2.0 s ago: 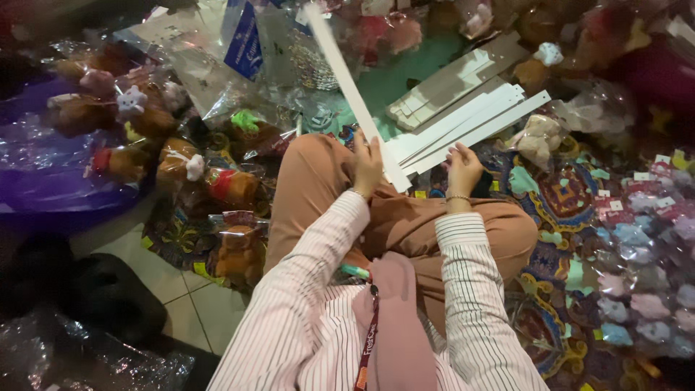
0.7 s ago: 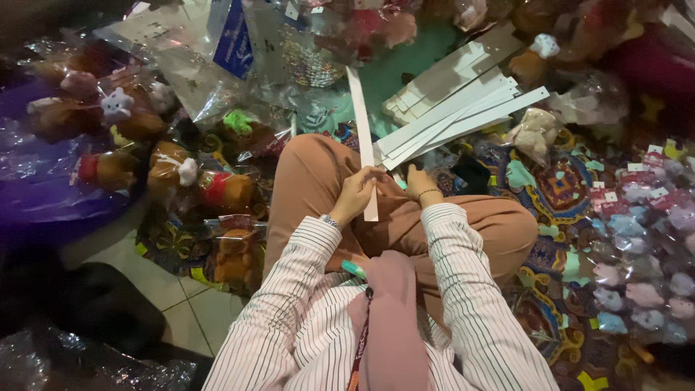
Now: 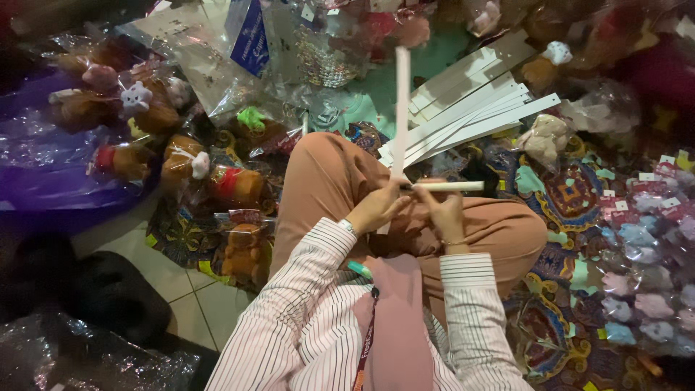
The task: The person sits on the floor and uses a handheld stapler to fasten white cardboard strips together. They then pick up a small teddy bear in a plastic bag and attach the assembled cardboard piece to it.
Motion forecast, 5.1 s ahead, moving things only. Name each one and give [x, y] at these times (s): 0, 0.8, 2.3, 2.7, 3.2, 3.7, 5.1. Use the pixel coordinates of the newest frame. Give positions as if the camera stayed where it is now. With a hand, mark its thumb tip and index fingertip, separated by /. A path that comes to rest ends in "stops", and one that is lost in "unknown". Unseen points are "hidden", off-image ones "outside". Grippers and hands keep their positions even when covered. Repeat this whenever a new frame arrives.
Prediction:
long white cardboard strip: [401, 136] [398, 148] [330, 101] stops
cream marker pen: [445, 187] [453, 182] [409, 190] [401, 188] [405, 187] [408, 186] [413, 185]
left hand: [407, 199]/[408, 185] [408, 201]/[408, 189] [374, 179]/[369, 165] stops
right hand: [407, 190]/[414, 187] [424, 181]/[427, 184] [382, 186]/[386, 185] [380, 198]/[386, 200] [378, 184]/[385, 183] [380, 183]/[387, 183] [390, 185]/[392, 185]

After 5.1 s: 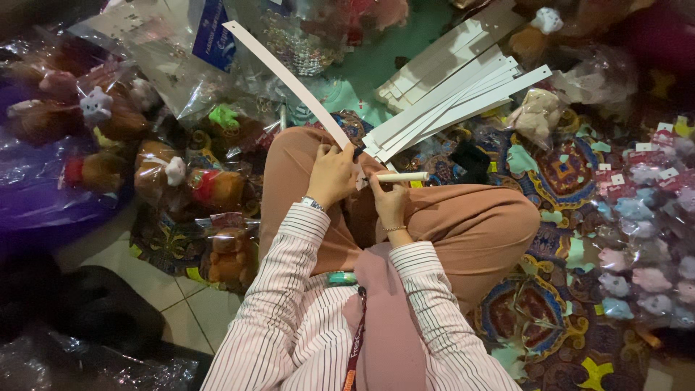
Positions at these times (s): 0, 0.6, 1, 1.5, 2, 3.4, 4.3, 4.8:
long white cardboard strip: [303, 93] [303, 92] [303, 93] [303, 94] [309, 92] [359, 99] [390, 178] [390, 178]
cream marker pen: [399, 177] [394, 179] [395, 180] [400, 180] [428, 182] [408, 151] [433, 163] [415, 151]
left hand: [357, 173]/[351, 159] [356, 174]/[351, 159] [356, 175]/[351, 160] [356, 174]/[350, 160] [355, 174]/[354, 155] [364, 172]/[348, 144] [311, 175]/[276, 141] [198, 170]/[191, 192]
right hand: [375, 179]/[377, 178] [363, 179]/[372, 185] [369, 182]/[376, 184] [374, 182]/[379, 183] [396, 170]/[395, 175] [403, 166]/[412, 155] [425, 170]/[439, 160] [422, 172]/[440, 159]

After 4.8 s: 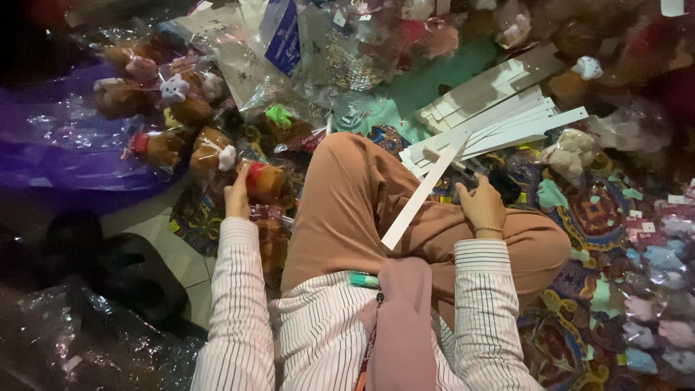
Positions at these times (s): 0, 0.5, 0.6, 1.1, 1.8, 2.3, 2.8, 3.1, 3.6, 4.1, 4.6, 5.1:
long white cardboard strip: [425, 190] [425, 190] [425, 190] [425, 190] [425, 190] [423, 189] [410, 159] [461, 138] [422, 100] [375, 116] [359, 92] [351, 80]
cream marker pen: [454, 165] [438, 179] [438, 177] [437, 181] stops
bagged brown plush with white hat: [213, 155] [225, 151] [224, 151] [226, 159] [219, 149] [265, 156] [338, 183] [366, 192] [411, 268] [400, 231] [399, 207] [401, 212]
left hand: [254, 155]/[240, 177] [250, 150]/[247, 173] [245, 149]/[248, 172] [258, 176]/[239, 184] [224, 173]/[207, 151] [231, 140]/[228, 138] [324, 191]/[346, 170] [373, 206]/[369, 211] [421, 222]/[410, 207] [393, 177]/[387, 165] [386, 160]/[380, 148] [388, 164]/[376, 147]
right hand: [459, 185]/[476, 177] [455, 186]/[473, 177] [455, 184]/[473, 177] [454, 186]/[469, 178] [452, 189]/[465, 181] [403, 209]/[419, 189] [413, 206]/[423, 194] [435, 199]/[447, 188] [421, 227]/[433, 218] [448, 210]/[425, 207] [472, 223]/[425, 207] [414, 243]/[422, 198]

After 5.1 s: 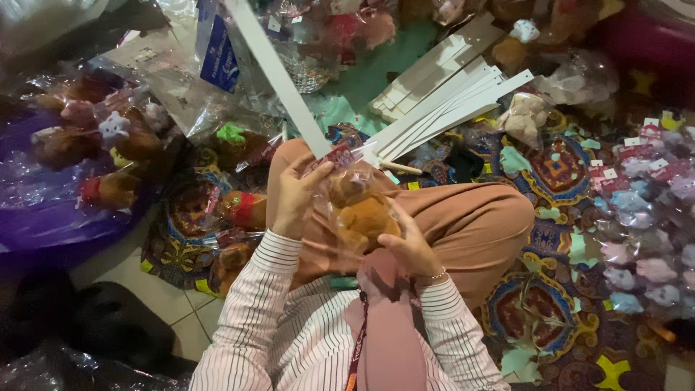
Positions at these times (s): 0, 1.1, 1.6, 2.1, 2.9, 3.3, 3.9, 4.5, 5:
long white cardboard strip: [285, 87] [260, 80] [227, 108] [368, 85] [412, 104] [323, 108] [323, 121] stops
small teal stapler: [391, 177] [383, 169] [412, 163] [411, 180] [401, 185] [479, 157] [481, 171] [478, 177] [476, 183]
bagged brown plush with white hat: [359, 209] [364, 182] [362, 195] [367, 212] [367, 218] [367, 216] [358, 211] stops
bagged brown plush with lavender hat: [128, 138] [128, 138] [128, 138] [128, 138] [128, 138] [128, 138] [128, 138] [139, 137] [190, 166]
left hand: [334, 164]/[321, 150] [332, 171]/[320, 161] [339, 181]/[329, 172] [365, 193]/[358, 186] [386, 200]/[378, 186] [356, 187]/[342, 169] [168, 148]/[136, 154] [146, 128]/[116, 146] [205, 158]/[171, 164]
right hand: [371, 238]/[374, 192] [377, 181]/[390, 184] [406, 177]/[414, 163] [385, 203]/[393, 171] [386, 193]/[408, 174] [462, 158]/[479, 146] [470, 169]/[479, 163] [476, 163]/[478, 164] [479, 161]/[473, 161]

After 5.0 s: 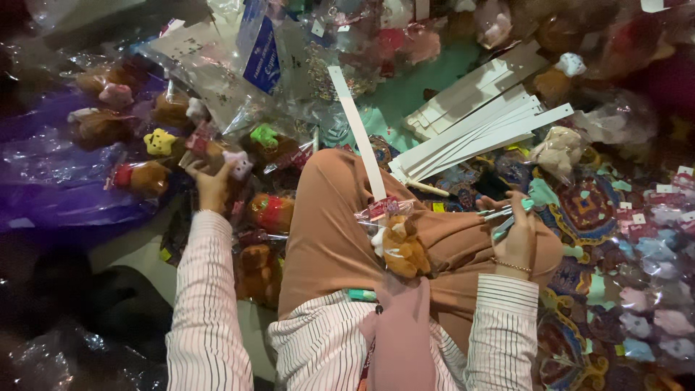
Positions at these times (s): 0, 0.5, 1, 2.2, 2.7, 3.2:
long white cardboard strip: [359, 136] [359, 136] [359, 136] [367, 131] [411, 115] [395, 103]
small teal stapler: [507, 216] [395, 252] [443, 252] [433, 221] [460, 221] [468, 184]
bagged brown plush with white hat: [400, 245] [400, 245] [400, 245] [409, 260] [411, 263] [416, 262]
bagged brown plush with lavender hat: [220, 163] [319, 209] [389, 277] [416, 235] [417, 242] [423, 236]
left hand: [236, 157]/[201, 158] [342, 209]/[323, 202] [388, 244]/[380, 194] [385, 209]/[377, 199] [385, 208]/[380, 192] [389, 202]/[390, 186]
right hand: [515, 196]/[509, 195] [354, 272]/[375, 238] [417, 260]/[432, 266] [424, 214]/[419, 203] [438, 233]/[450, 239] [451, 193]/[464, 161]

